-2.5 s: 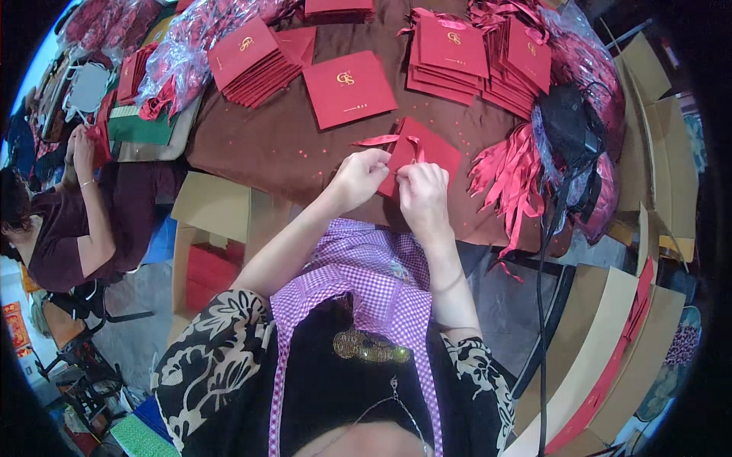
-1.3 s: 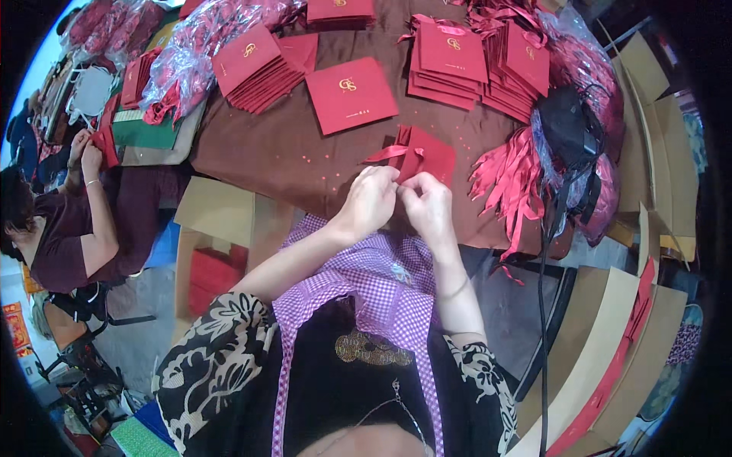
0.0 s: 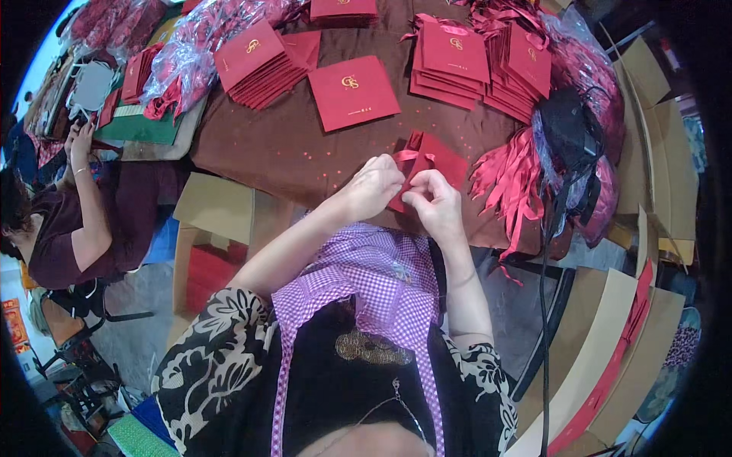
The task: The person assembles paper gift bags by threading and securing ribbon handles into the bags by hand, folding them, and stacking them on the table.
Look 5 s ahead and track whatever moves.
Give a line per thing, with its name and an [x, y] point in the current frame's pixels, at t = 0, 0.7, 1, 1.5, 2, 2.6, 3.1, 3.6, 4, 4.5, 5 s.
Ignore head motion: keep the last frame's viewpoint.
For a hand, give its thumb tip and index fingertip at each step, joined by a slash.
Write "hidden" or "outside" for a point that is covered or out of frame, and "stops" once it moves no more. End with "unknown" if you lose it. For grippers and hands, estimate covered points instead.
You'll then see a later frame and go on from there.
red paper gift bag with gold logo: [429, 168] [405, 226] [407, 217] [403, 215] [399, 203] [396, 182] [392, 191] [400, 196] [396, 203] [396, 204] [389, 207]
red satin ribbon handle: [409, 155] [384, 186] [401, 176] [409, 191] [405, 166] [387, 115] [383, 127] [391, 131] stops
left hand: [396, 188]/[399, 184] [363, 156]/[363, 159] [361, 162]/[366, 151] [392, 199]/[404, 197] [385, 186]/[395, 179] [373, 147]/[367, 143] [377, 161]/[379, 155] [388, 168]/[386, 161] stops
right hand: [408, 195]/[416, 184] [421, 213]/[415, 211] [423, 198]/[422, 194] [435, 179]/[436, 185] [449, 172]/[458, 167] [413, 205]/[413, 184] [483, 165]/[481, 150] [460, 161]/[463, 157] [407, 176]/[410, 170] stops

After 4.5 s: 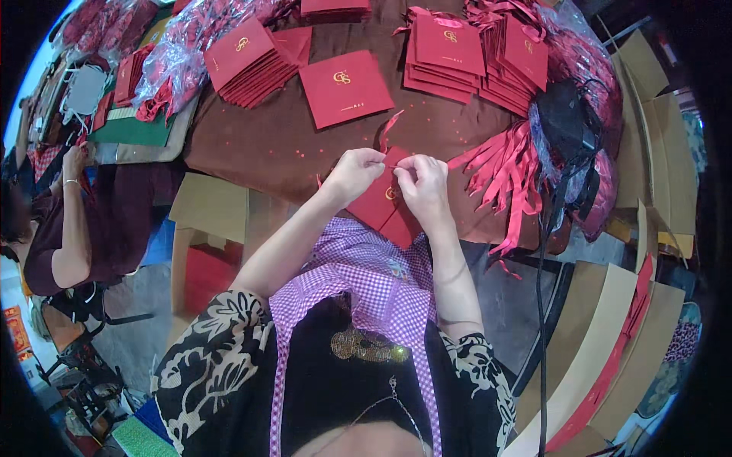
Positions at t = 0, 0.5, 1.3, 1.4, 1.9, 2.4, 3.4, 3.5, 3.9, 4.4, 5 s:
red paper gift bag with gold logo: [391, 200] [385, 204] [394, 205] [397, 204] [384, 209] [385, 210] [403, 184] [404, 185] [407, 177] stops
red satin ribbon handle: [388, 128] [387, 126] [395, 128] [396, 128] hidden hidden [405, 127] [406, 129] [402, 126] stops
red satin ribbon handle: [457, 162] [456, 160] [459, 157] [461, 157] [377, 164] [378, 169] [423, 162] [423, 163] [413, 162] stops
left hand: [383, 167]/[384, 159] [382, 168]/[383, 158] [389, 168]/[392, 160] [391, 167]/[391, 161] [344, 141]/[347, 146] [343, 152]/[343, 145] [370, 168]/[367, 163] [370, 167]/[368, 163] [369, 169]/[372, 162] [367, 174]/[372, 165] [369, 175]/[373, 165]
right hand: [398, 171]/[405, 168] [397, 170]/[402, 168] [402, 178]/[405, 169] [405, 176]/[404, 165] [412, 173]/[410, 172] [427, 157]/[426, 155] [481, 159]/[479, 151] [462, 166]/[460, 159] [386, 191]/[392, 190] [387, 184]/[393, 183] [386, 183]/[393, 181]

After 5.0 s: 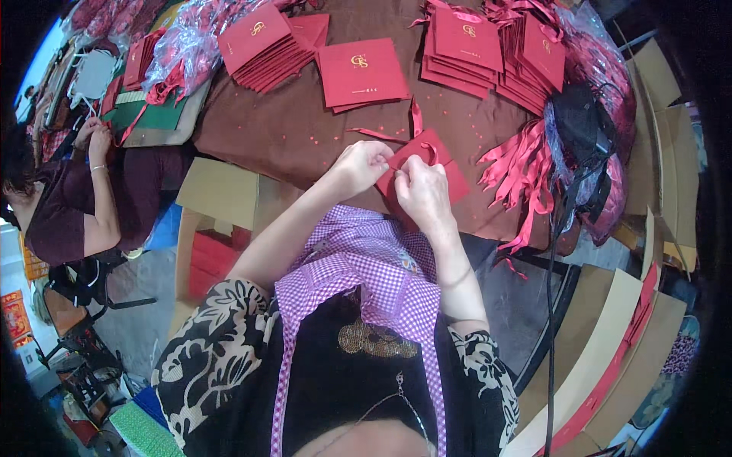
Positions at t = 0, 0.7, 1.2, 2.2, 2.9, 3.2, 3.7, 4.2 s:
red paper gift bag with gold logo: [423, 169] [430, 167] [431, 168] [409, 224] [414, 209] [410, 189] [428, 186] [425, 198]
red satin ribbon handle: [416, 117] [421, 117] [418, 122] [397, 177] [409, 157] [416, 142] [416, 139] [369, 166]
red satin ribbon handle: [431, 152] [434, 150] [433, 155] [389, 190] [396, 157] [411, 156] [408, 164] [349, 188]
left hand: [383, 165]/[387, 155] [390, 167]/[396, 159] [390, 177]/[401, 169] [376, 168]/[375, 172] [382, 182]/[387, 183] [390, 151]/[402, 150] [379, 120]/[420, 137] [358, 106]/[374, 112]
right hand: [399, 173]/[407, 173] [404, 172]/[412, 172] [407, 180]/[415, 180] [418, 197]/[409, 197] [421, 172]/[418, 171] [476, 162]/[475, 145] [457, 205]/[455, 179] [460, 199]/[452, 178]

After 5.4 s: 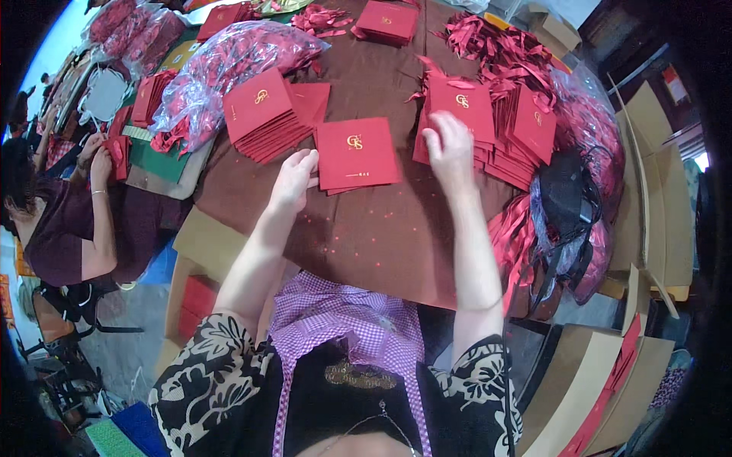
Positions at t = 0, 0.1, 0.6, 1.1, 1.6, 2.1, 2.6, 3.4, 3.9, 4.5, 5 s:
small stack of flat red gift bags: [357, 153] [359, 153] [363, 178] [373, 185] [372, 185] [370, 189] [373, 193] [363, 176] stops
red paper gift bag with gold logo: hidden hidden hidden [373, 184] [372, 184] [371, 186] [373, 190] [397, 251] [401, 258] [399, 266] [396, 266]
left hand: [315, 152]/[319, 150] [323, 149]/[329, 149] [338, 176]/[343, 162] [321, 156]/[321, 143] [328, 169]/[323, 162] [365, 147]/[364, 142] [366, 162]/[358, 149] [387, 214]/[389, 203] [391, 232]/[393, 221] [396, 234]/[396, 224] [398, 236]/[400, 226]
right hand: [424, 136]/[432, 117] [407, 145]/[413, 134] [388, 190]/[415, 158] [388, 223]/[385, 189] [395, 201]/[410, 173] [384, 227]/[394, 207] [378, 236]/[386, 211] [475, 245]/[477, 240] [444, 241]/[447, 234] [412, 239]/[417, 236] [413, 240]/[417, 239]

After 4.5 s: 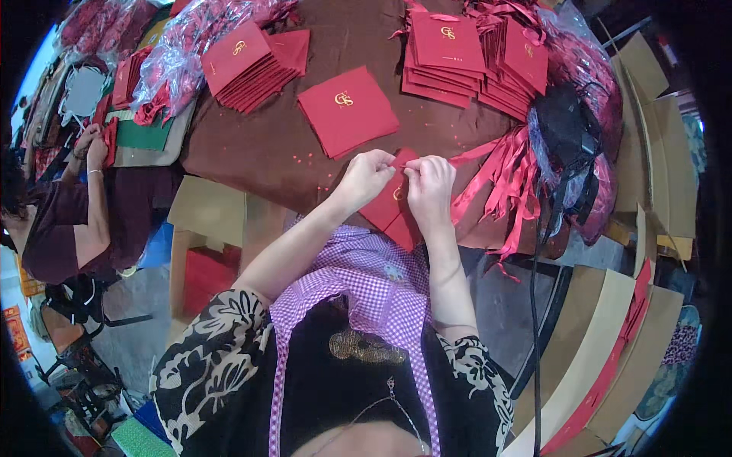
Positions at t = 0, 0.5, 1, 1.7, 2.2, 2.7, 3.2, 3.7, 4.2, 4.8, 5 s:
red paper gift bag with gold logo: [397, 202] [394, 202] [401, 202] [395, 214] [389, 212] [384, 199] [386, 188] [399, 190] [410, 192] [413, 185] [418, 181]
red satin ribbon handle: [465, 158] [467, 157] [472, 162] [410, 186] [384, 165] [392, 171] [397, 148] [412, 159] [448, 162] [428, 157] [425, 160]
left hand: [391, 169]/[390, 159] [392, 170]/[394, 160] [395, 167]/[400, 163] [389, 172]/[390, 175] [351, 154]/[348, 144] [353, 182]/[348, 176] [358, 169]/[358, 168] [365, 176]/[365, 168] [395, 170]/[392, 165] [394, 156]/[392, 155] [386, 160]/[389, 154]
right hand: [408, 171]/[412, 167] [409, 172]/[412, 169] [410, 169]/[415, 168] [409, 173]/[406, 165] [413, 177]/[408, 173] [455, 182]/[465, 170] [532, 135]/[539, 128] [452, 139]/[431, 146] [488, 133]/[472, 116] [425, 181]/[424, 170] [405, 183]/[409, 180]

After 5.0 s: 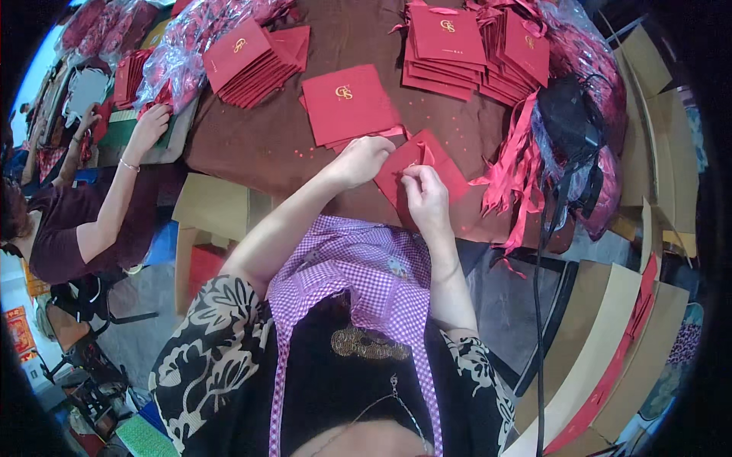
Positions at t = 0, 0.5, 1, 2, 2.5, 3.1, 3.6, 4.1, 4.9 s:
red paper gift bag with gold logo: [420, 174] [421, 171] [427, 168] [427, 169] [432, 166] [415, 199] [389, 241] [382, 226] [367, 233]
red satin ribbon handle: [427, 153] [427, 152] [433, 151] [392, 140] [391, 142] [404, 154] [384, 234] [362, 177] [345, 182]
left hand: [388, 154]/[391, 147] [380, 166]/[384, 153] [384, 166]/[389, 153] [378, 176]/[385, 163] [385, 181]/[392, 176] [391, 197]/[393, 198] [371, 211]/[372, 211] [335, 147]/[342, 154] [373, 198]/[386, 186]
right hand: [406, 176]/[411, 173] [398, 174]/[403, 172] [399, 174]/[403, 172] [396, 179]/[400, 175] [402, 187]/[404, 163] [407, 200]/[413, 190] [398, 220]/[396, 221] [397, 217]/[398, 212] [385, 196]/[381, 192]

